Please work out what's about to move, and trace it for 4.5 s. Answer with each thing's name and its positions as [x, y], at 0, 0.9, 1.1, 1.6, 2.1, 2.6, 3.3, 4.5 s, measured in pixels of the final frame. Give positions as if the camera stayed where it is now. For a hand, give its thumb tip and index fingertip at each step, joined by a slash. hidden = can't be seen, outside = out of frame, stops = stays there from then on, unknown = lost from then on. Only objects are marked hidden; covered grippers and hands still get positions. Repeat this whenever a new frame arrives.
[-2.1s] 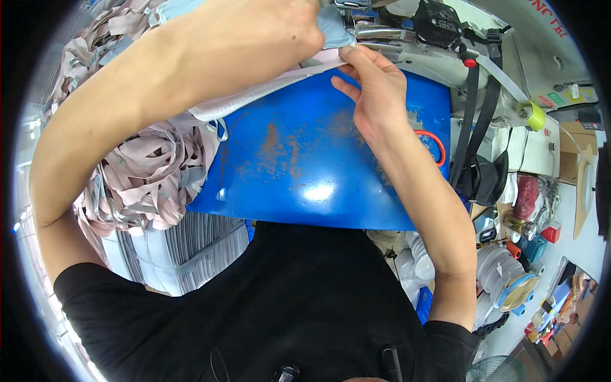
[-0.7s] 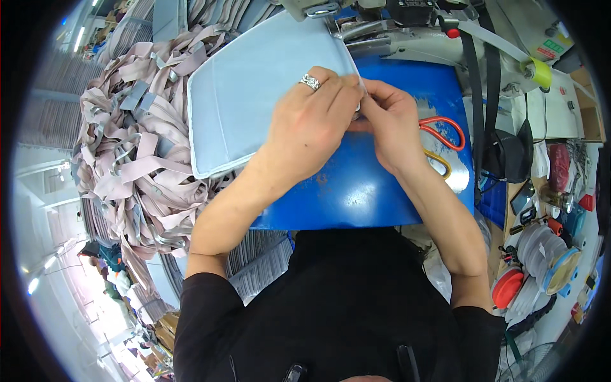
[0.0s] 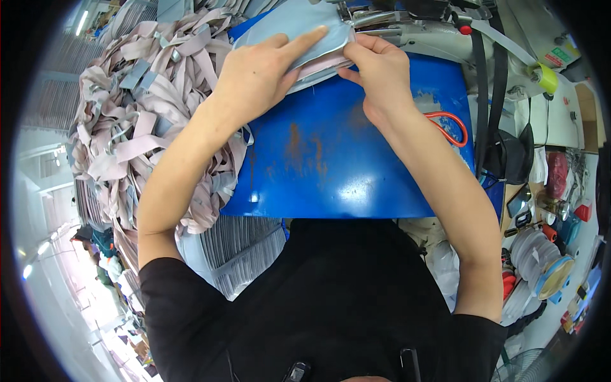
light blue fabric pouch: [291, 33] [237, 50] [228, 55] [242, 90] [316, 113] [319, 110] [293, 102] [285, 62]
left hand: [293, 68]/[327, 31] [314, 44]/[334, 31] [311, 42]/[329, 31] [328, 52]/[339, 33] [353, 58]/[350, 38] [253, 97]/[238, 80] [230, 89]/[225, 69] [227, 65]/[219, 46]
right hand: [342, 45]/[343, 40] [343, 47]/[346, 44] [347, 45]/[346, 45] [345, 41]/[347, 41] [360, 44]/[352, 45] [361, 74]/[351, 65] [423, 37]/[400, 39] [363, 51]/[348, 38]

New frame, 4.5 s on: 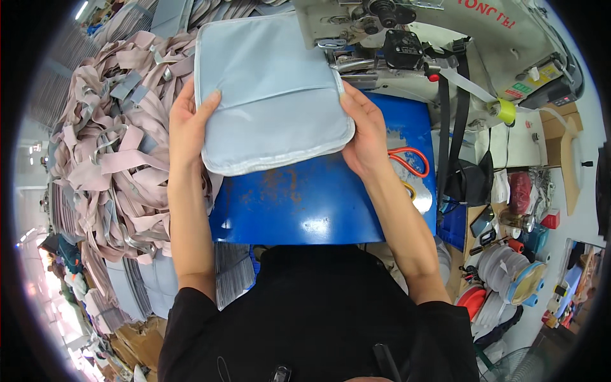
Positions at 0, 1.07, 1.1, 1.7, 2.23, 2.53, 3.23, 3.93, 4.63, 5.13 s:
light blue fabric pouch: [270, 95] [246, 115] [249, 115] [254, 118] [251, 121] [195, 24] [107, 48] stops
red and yellow scissors: [396, 167] [396, 167] [396, 167] [385, 173] [338, 120] [361, 138] [357, 140] [359, 135] stops
left hand: [220, 92]/[213, 72] [237, 152]/[223, 133] [235, 155]/[221, 137] [237, 149]/[229, 134] [232, 149]/[224, 133] [184, 49]/[169, 32] unknown
right hand: [344, 93]/[331, 79] [580, 102]/[575, 93] [576, 108]/[574, 102] [407, 200]/[407, 151] [334, 141]/[346, 119] [354, 154]/[363, 130] [362, 152]/[368, 129] [371, 149]/[371, 132] [367, 146]/[366, 128] [270, 187]/[269, 132]

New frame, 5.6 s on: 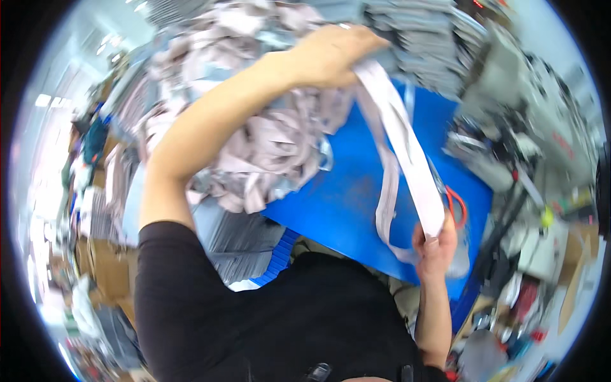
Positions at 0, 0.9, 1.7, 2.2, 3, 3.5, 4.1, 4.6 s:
pink zipper strip loop: [401, 158] [391, 178] [419, 195] [414, 169] [421, 159] hidden hidden hidden
blue and pink mesh-pocket panel: hidden [108, 46] [387, 226] [386, 218] [388, 205] [405, 170] [410, 165] [412, 158]
left hand: [359, 68]/[386, 43] [110, 73]/[112, 43] [408, 197]/[404, 180] [396, 162]/[390, 150] [412, 140]/[404, 131] [444, 113]/[455, 108] [456, 107]/[464, 98] [466, 105]/[471, 94]
right hand: [426, 234]/[427, 214] [412, 206]/[418, 184] [413, 219]/[415, 221] [416, 218]/[418, 210] [419, 208]/[417, 207] [444, 169]/[435, 165] [451, 156]/[442, 155] [457, 149]/[447, 148]

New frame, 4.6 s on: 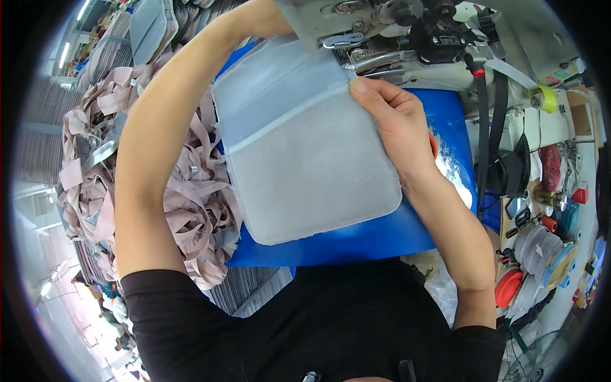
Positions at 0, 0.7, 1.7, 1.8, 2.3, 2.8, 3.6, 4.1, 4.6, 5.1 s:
pink zipper strip loop: hidden [368, 181] [340, 133] [341, 132] [357, 94] [380, 185] [338, 141] [365, 200] [371, 122] [350, 185]
blue and pink mesh-pocket panel: [305, 138] [304, 123] [272, 60] [267, 63] [306, 158] [296, 138] [286, 68] [308, 175] [327, 172] [296, 110]
left hand: [332, 13]/outside [290, 185]/[339, 147] [269, 96]/[323, 69] [276, 98]/[324, 71] [360, 120]/[357, 84] [290, 194]/[343, 159] [271, 105]/[308, 78] [354, 126]/[358, 103] [322, 243]/[364, 214] [284, 177]/[355, 146]
right hand: [355, 86]/[345, 89] [367, 124]/[352, 112] [348, 96]/[337, 86] [348, 94]/[337, 86] [350, 101]/[339, 90] [372, 140]/[355, 109] [350, 94]/[339, 86] [352, 96]/[341, 84] [367, 125]/[349, 107] [368, 129]/[353, 103]

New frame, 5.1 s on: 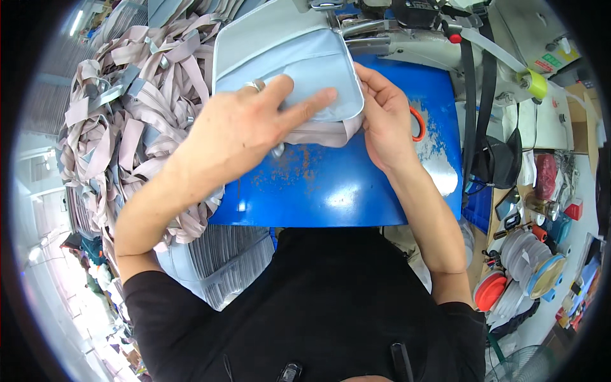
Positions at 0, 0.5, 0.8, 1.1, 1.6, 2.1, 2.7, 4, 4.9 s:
pink zipper strip loop: [329, 134] [314, 104] [325, 115] [345, 158] [325, 134] [340, 121] [349, 137] [325, 69] [363, 141]
blue and pink mesh-pocket panel: [286, 62] [300, 31] [277, 63] [295, 120] [284, 82] [291, 83] [284, 81] [270, 77] [275, 100]
left hand: [269, 120]/[335, 94] [276, 50]/[307, 36] [293, 64]/[301, 45] [336, 76]/[341, 52] [293, 133]/[313, 94] [307, 123]/[332, 98] [330, 132]/[361, 110] [288, 53]/[323, 42] [318, 65]/[325, 43]
right hand: [351, 85]/[340, 64] [341, 57]/[335, 48] [340, 57]/[335, 48] [343, 70]/[340, 54] [337, 142]/[337, 127] [353, 97]/[355, 74] [355, 120]/[346, 103] [336, 63]/[336, 51] [339, 48]/[334, 48]

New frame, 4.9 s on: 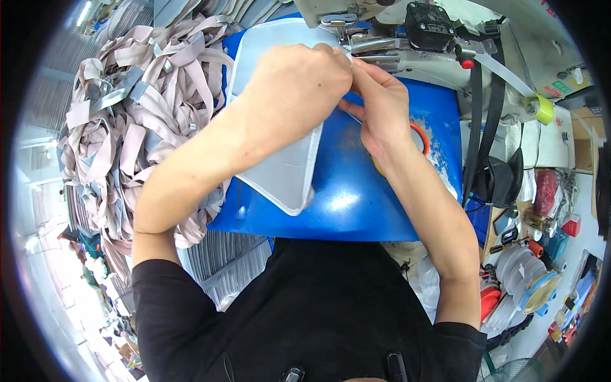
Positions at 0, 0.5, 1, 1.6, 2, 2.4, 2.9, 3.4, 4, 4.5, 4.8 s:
red and yellow scissors: [393, 138] [393, 138] [393, 138] [393, 138] [393, 138] [393, 138] [393, 138] [393, 138] [393, 138] [373, 144] [385, 159]
pink zipper strip loop: [365, 161] [380, 202] hidden hidden hidden hidden [318, 159] [286, 103] [294, 125] [292, 140] [296, 139]
blue and pink mesh-pocket panel: [279, 115] [325, 134] [312, 136] [309, 112] [294, 114] [294, 115] [281, 84] [272, 41] [267, 67] [271, 88] [270, 90]
left hand: [325, 81]/[333, 59] [347, 75]/[348, 60] [328, 104]/[355, 80] [259, 115]/[248, 89] [237, 117]/[229, 87] [231, 114]/[224, 82] [224, 76]/[219, 49] [216, 40]/[217, 29] [247, 103]/[238, 87] [249, 117]/[239, 102] [245, 118]/[238, 104]
right hand: [346, 63]/[342, 62] [354, 67]/[345, 66] [358, 100]/[344, 86] [368, 66]/[351, 67] [462, 62]/[431, 63] [371, 94]/[363, 91] [358, 103]/[346, 91] unknown

